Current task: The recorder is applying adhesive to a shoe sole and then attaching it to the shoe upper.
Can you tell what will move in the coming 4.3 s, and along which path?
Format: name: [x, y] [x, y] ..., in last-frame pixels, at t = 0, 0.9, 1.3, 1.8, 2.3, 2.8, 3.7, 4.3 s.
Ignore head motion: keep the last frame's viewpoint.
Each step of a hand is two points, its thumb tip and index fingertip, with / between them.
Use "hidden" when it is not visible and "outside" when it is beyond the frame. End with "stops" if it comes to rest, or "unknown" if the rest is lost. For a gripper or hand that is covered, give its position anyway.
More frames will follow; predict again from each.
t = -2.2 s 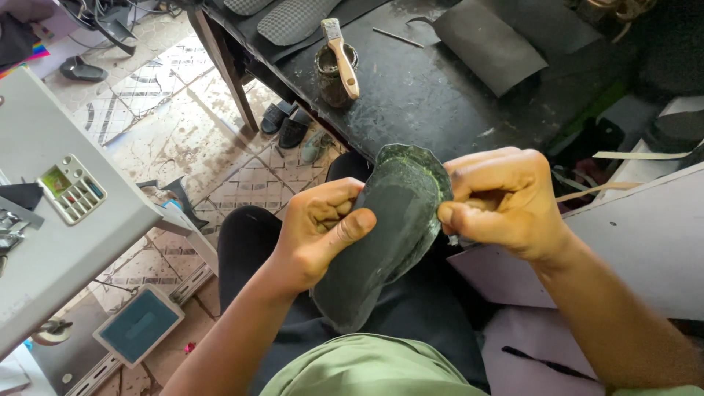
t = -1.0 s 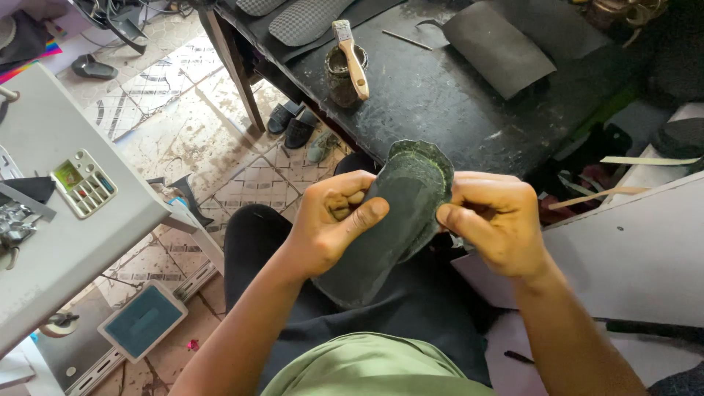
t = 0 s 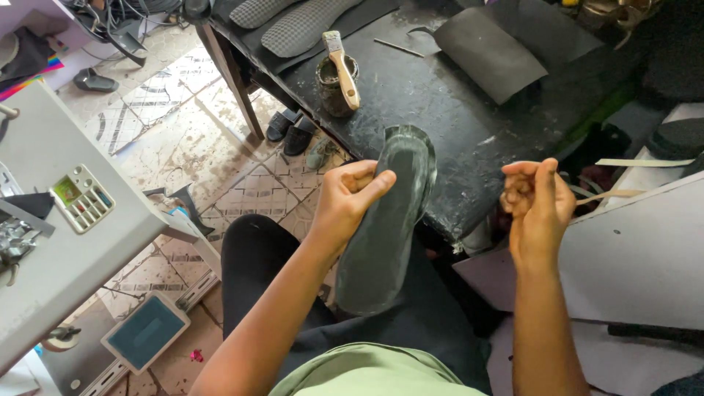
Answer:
black insole with glued edge: [388, 220] [424, 161] stops
black insole with glued edge: [196, 8] [196, 8] [196, 8] [196, 8] [196, 8] [196, 8] outside [197, 58]
left hand: [391, 177]/[399, 176] [395, 109]/[392, 100] [393, 110]/[392, 101] [396, 114]/[397, 104] [262, 213]/[274, 221] [219, 90]/[220, 90] [186, 22]/[186, 32] [251, 115]/[249, 93]
right hand: [553, 163]/[512, 174] [479, 210]/[480, 204] [446, 241]/[459, 209] [457, 235]/[462, 214] [522, 172]/[497, 180] [495, 143]/[486, 149] [492, 159]/[487, 155] [501, 154]/[500, 151]

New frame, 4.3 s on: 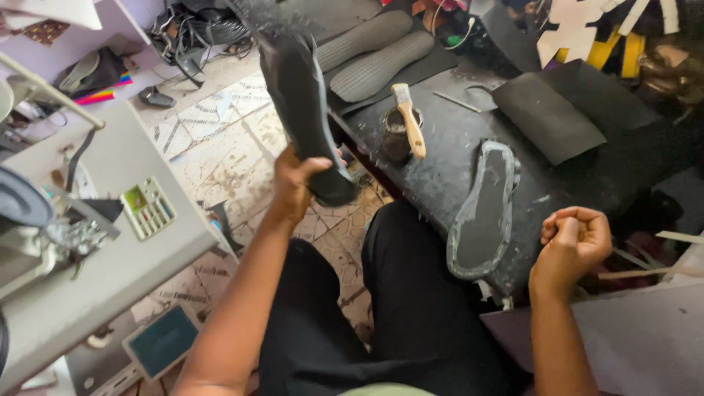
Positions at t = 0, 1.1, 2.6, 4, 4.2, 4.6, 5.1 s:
black insole with glued edge: [485, 210] [485, 210] [485, 210] [485, 210] [485, 210] [485, 210] [479, 196]
black insole with glued edge: [305, 116] outside [494, 331] outside outside outside [392, 372]
left hand: [325, 159]/[323, 137] [454, 342]/[451, 324] [380, 314]/[387, 299] [448, 370]/[450, 337] [440, 370]/[438, 339] [405, 353]/[404, 325] [382, 337]/[377, 313]
right hand: [564, 218]/[565, 217] [459, 351]/[470, 324] [593, 316]/[588, 292] [476, 357]/[468, 330] [538, 301]/[517, 304] [497, 233]/[526, 223] [448, 227]/[529, 188]

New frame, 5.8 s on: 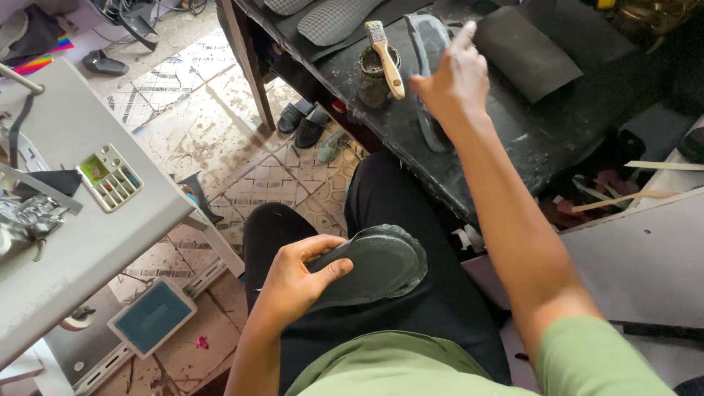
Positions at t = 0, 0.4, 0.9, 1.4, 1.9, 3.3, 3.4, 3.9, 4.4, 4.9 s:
black insole with glued edge: [429, 68] [424, 88] stops
black insole with glued edge: [354, 270] [355, 269] [405, 262] [412, 284] [403, 300] [396, 211] [394, 207] [379, 197] [362, 201] [365, 205]
left hand: [350, 265]/[346, 247] [352, 264]/[351, 247] [419, 251]/[415, 231] [438, 273]/[429, 248] [438, 305]/[433, 270] [288, 187]/[279, 176] [317, 200]/[314, 189] [354, 207]/[365, 197] [393, 223]/[390, 206] [396, 234]/[388, 209]
right hand: [414, 81]/[480, 23] [429, 56]/[457, 45] [460, 243]/[451, 219] [465, 256]/[451, 247] [450, 303]/[478, 285] [468, 246]/[459, 234] [465, 245]/[457, 234] [436, 258]/[438, 240] [421, 256]/[421, 237] [422, 255]/[427, 239]

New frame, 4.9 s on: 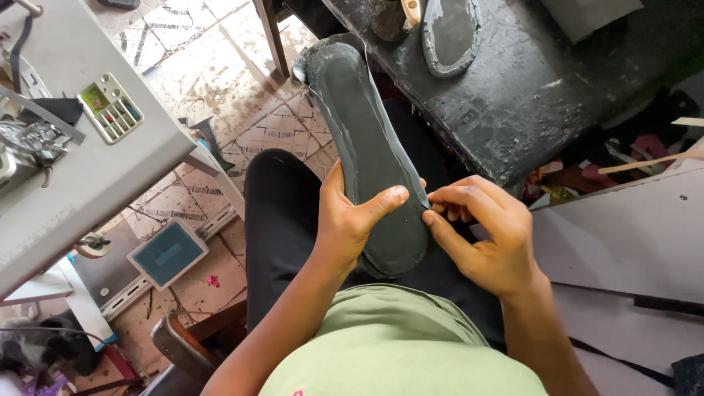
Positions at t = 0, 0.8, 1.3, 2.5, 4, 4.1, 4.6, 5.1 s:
black insole with glued edge: [368, 156] [367, 162] [421, 200] [465, 141] [463, 145] [463, 146] [468, 147] [467, 159]
left hand: [400, 190]/[393, 162] [389, 187]/[389, 160] [435, 197]/[432, 149] [491, 132]/[494, 118] [491, 140]/[490, 127] [490, 140]/[490, 127] [497, 142]/[493, 129] [503, 137]/[487, 140]
right hand: [427, 214]/[435, 197] [429, 222]/[432, 203] [475, 205]/[471, 188] [508, 138]/[511, 124] [502, 140]/[508, 126] [500, 144]/[507, 127] [525, 145]/[531, 114] [513, 151]/[555, 118]

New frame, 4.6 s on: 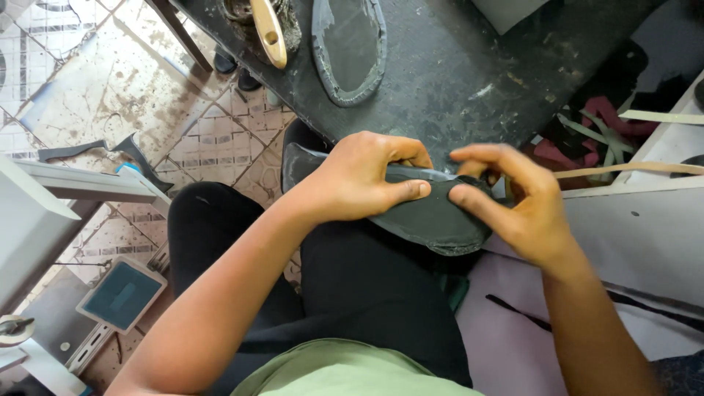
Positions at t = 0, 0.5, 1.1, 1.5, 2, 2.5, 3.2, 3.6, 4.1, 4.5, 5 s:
black insole with glued edge: [396, 200] [398, 212] [397, 222] [391, 225] [383, 225] [383, 220] [392, 214] [390, 219] [393, 221] [390, 224] [394, 218]
left hand: [426, 193]/[423, 170] [433, 186]/[419, 182] [421, 213]/[419, 186] [420, 216]/[419, 191] [422, 216]/[422, 195] [421, 216]/[419, 199] [423, 210]/[419, 184] [425, 211]/[421, 178] [426, 214]/[422, 184] [428, 213]/[420, 184] [422, 212]/[417, 188]
right hand: [459, 191]/[461, 151] [449, 195]/[488, 155] [449, 200]/[448, 176] [441, 206]/[438, 194] [435, 200]/[440, 195] [448, 215]/[437, 197] [486, 165]/[467, 179] [434, 191]/[452, 197] [442, 201]/[445, 203] [429, 198]/[443, 196] [461, 209]/[456, 192]

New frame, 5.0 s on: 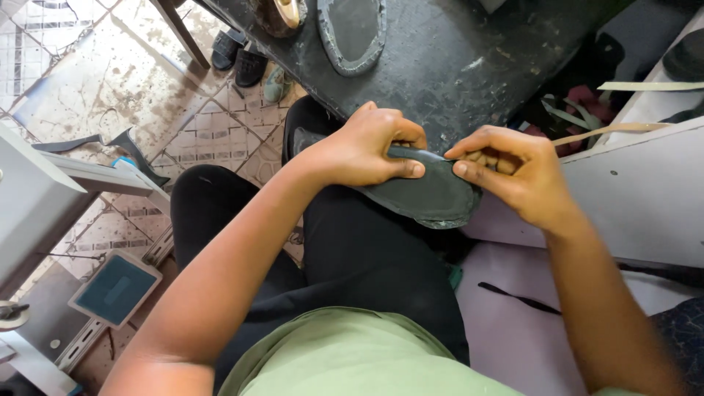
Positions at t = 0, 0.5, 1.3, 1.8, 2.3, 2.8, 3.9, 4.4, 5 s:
left hand: [420, 175]/[415, 156] [428, 174]/[423, 152] [432, 190]/[428, 163] [429, 193]/[420, 168] [427, 196]/[419, 171] [426, 195]/[415, 173] [429, 198]/[424, 162] [425, 200]/[420, 164] [427, 192]/[426, 166]
right hand: [456, 170]/[451, 156] [454, 164]/[448, 154] [450, 175]/[441, 161] [441, 172]/[441, 166] [436, 171]/[441, 166] [446, 187]/[436, 166] [433, 166]/[441, 172] [440, 193]/[437, 174] [445, 164]/[452, 165]

